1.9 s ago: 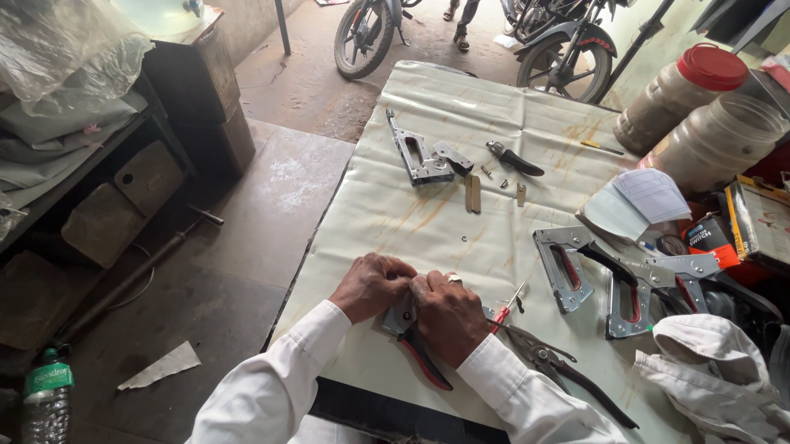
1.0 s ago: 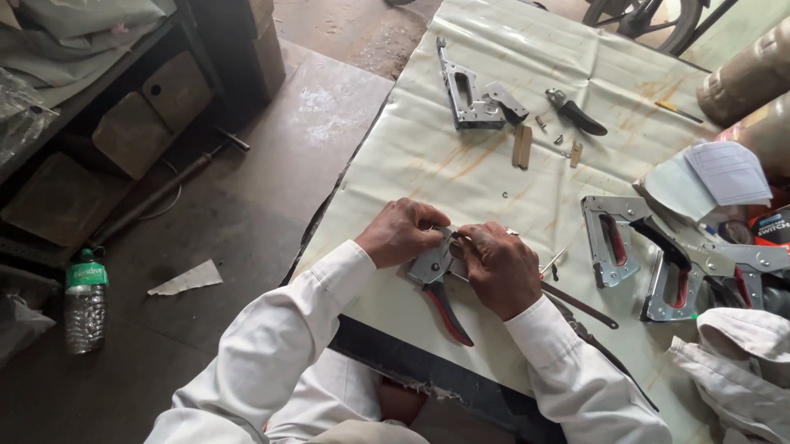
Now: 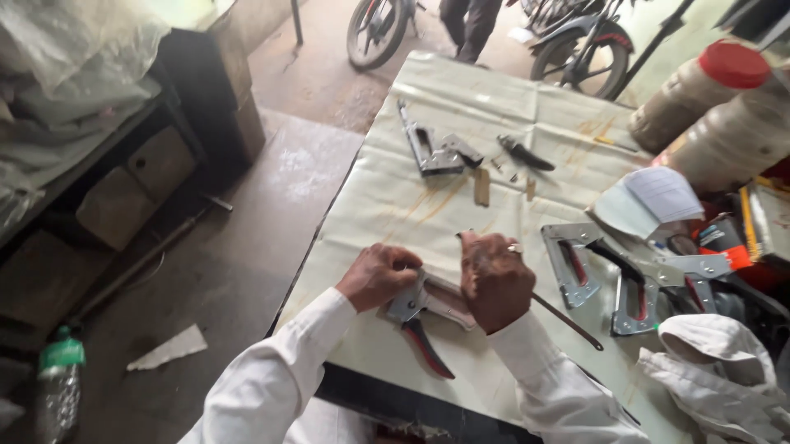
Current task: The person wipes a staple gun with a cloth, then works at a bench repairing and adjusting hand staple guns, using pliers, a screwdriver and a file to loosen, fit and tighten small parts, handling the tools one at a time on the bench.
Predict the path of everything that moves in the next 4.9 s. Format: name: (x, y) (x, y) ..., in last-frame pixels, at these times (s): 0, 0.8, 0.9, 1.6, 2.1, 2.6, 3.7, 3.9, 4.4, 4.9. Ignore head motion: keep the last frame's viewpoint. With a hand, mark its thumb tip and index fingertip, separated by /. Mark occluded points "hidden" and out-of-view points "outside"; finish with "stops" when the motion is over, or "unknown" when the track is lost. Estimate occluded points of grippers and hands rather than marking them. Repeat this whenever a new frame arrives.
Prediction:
thin hacksaw blade file: (548, 307) (565, 306) (564, 305) (562, 306) (564, 306) (560, 310) (535, 302) (534, 309) (529, 321) (534, 315)
left hand: (413, 275)/(417, 262) (411, 272)/(417, 260) (411, 272)/(417, 260) (411, 272)/(417, 260) (413, 273)/(420, 259) (420, 275)/(427, 257) (425, 286)/(418, 251) stops
right hand: (466, 247)/(467, 235) (481, 241)/(482, 229) (481, 242)/(482, 230) (477, 246)/(477, 229) (478, 244)/(479, 230) (475, 251)/(475, 241) (440, 281)/(437, 277) stops

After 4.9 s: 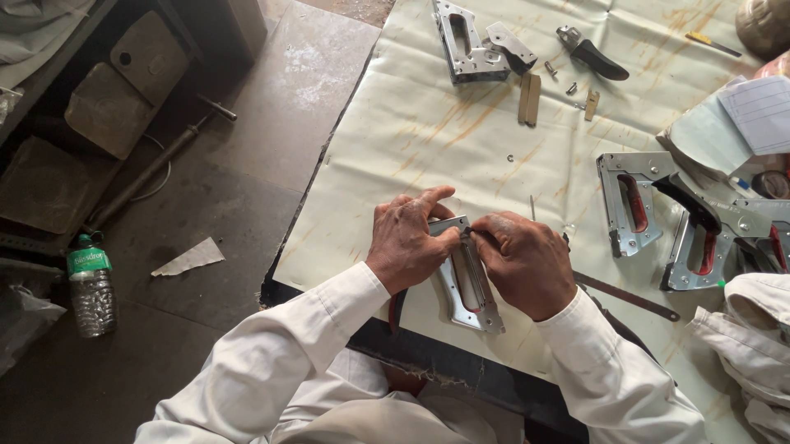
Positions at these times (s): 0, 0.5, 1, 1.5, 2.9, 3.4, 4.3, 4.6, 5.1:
thin hacksaw blade file: (591, 284) (592, 294) (590, 304) (583, 306) (571, 328) (564, 333) (553, 340) (553, 340) (556, 334)
left hand: (456, 234)/(449, 189) (459, 231)/(459, 217) (461, 231)/(458, 221) stops
right hand: (473, 237)/(472, 230) (475, 235)/(471, 229) (470, 237)/(471, 235) (464, 237)/(469, 230) (465, 247)/(473, 240) (465, 249)/(467, 244) (467, 246)/(474, 247) (462, 253)/(465, 249) (467, 254)/(473, 251)

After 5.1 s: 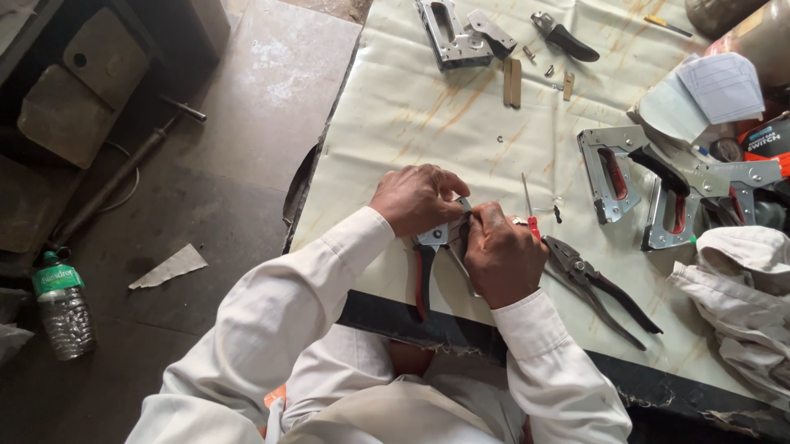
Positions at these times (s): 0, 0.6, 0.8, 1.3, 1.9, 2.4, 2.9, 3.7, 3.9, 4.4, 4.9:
silver staple gun with red and black handle: (447, 242) (445, 241) (447, 240) (447, 240) (447, 245) (449, 250) (460, 250) (465, 244) stops
thin hacksaw blade file: (559, 280) (556, 278) (558, 280) (557, 277) (558, 281) (563, 270) (571, 252) (580, 218) (579, 227) stops
right hand: (472, 218)/(477, 215) (469, 215)/(475, 215) (473, 216)/(476, 213) (474, 216)/(477, 214) (471, 216)/(473, 211) (471, 219)/(470, 214) (478, 213)/(473, 208) (482, 207)/(474, 202) stops

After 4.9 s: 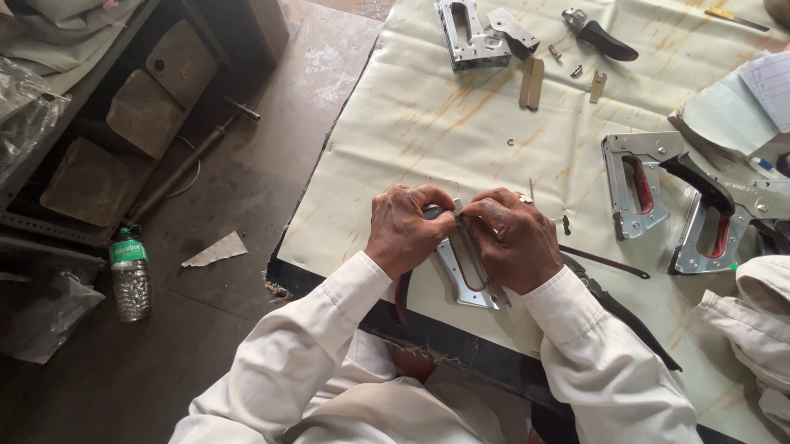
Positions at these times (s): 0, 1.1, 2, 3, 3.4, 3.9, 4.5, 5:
thin hacksaw blade file: (575, 253) (575, 259) (568, 266) (574, 265) (573, 266) (575, 283) (576, 282) (576, 276)

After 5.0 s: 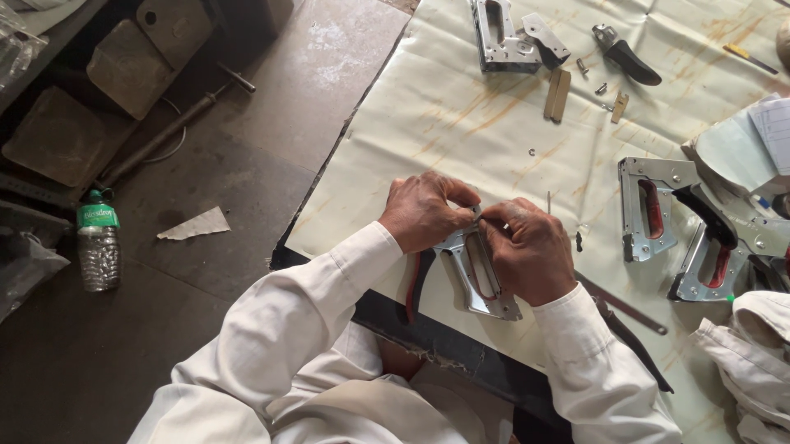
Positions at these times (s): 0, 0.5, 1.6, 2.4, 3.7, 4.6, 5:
thin hacksaw blade file: (591, 285) (601, 232) (596, 261) (593, 254) (586, 276) (574, 292) (570, 294)
left hand: (473, 216)/(473, 201) (470, 217)/(479, 205) (464, 250)/(475, 226) (465, 253)/(475, 227) (460, 256)/(471, 223) (459, 257)/(472, 222) (455, 259)/(470, 229)
right hand: (483, 225)/(481, 217) (480, 215)/(477, 211) (496, 239)/(490, 227) (488, 244)/(486, 228) (489, 258)/(480, 234) (471, 255)/(472, 233) (479, 255)/(470, 238)

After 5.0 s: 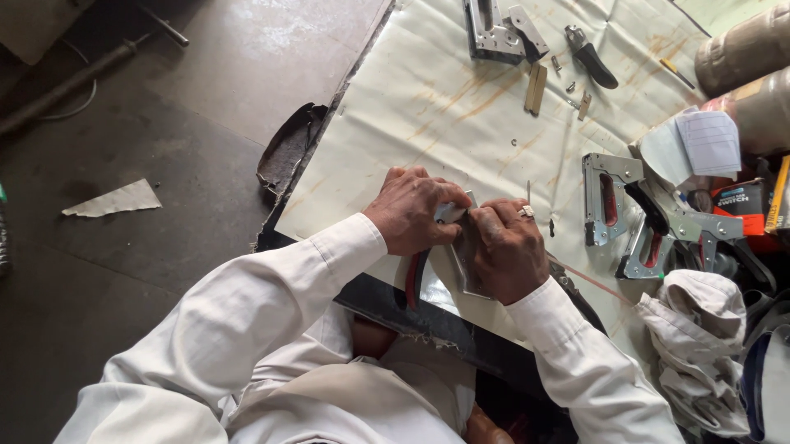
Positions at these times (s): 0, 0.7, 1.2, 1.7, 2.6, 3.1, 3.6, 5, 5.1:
silver staple gun with red and black handle: (457, 252) (463, 252) (468, 246) (473, 246) stops
thin hacksaw blade file: (565, 266) (601, 276) (575, 280) (588, 235) (584, 231) (577, 237) (575, 247) (578, 263) (578, 262)
left hand: (455, 236)/(466, 207) (459, 235)/(468, 206) (461, 231)/(469, 206) (472, 233)/(474, 203) (484, 210)/(477, 199) (484, 205)/(474, 197) (482, 206)/(473, 199) (485, 214)/(475, 198) (484, 214)/(475, 200)
right hand: (479, 232)/(473, 215) (480, 212)/(479, 208) (490, 210)/(487, 202) (491, 208)/(486, 197) (491, 204)/(491, 196) stops

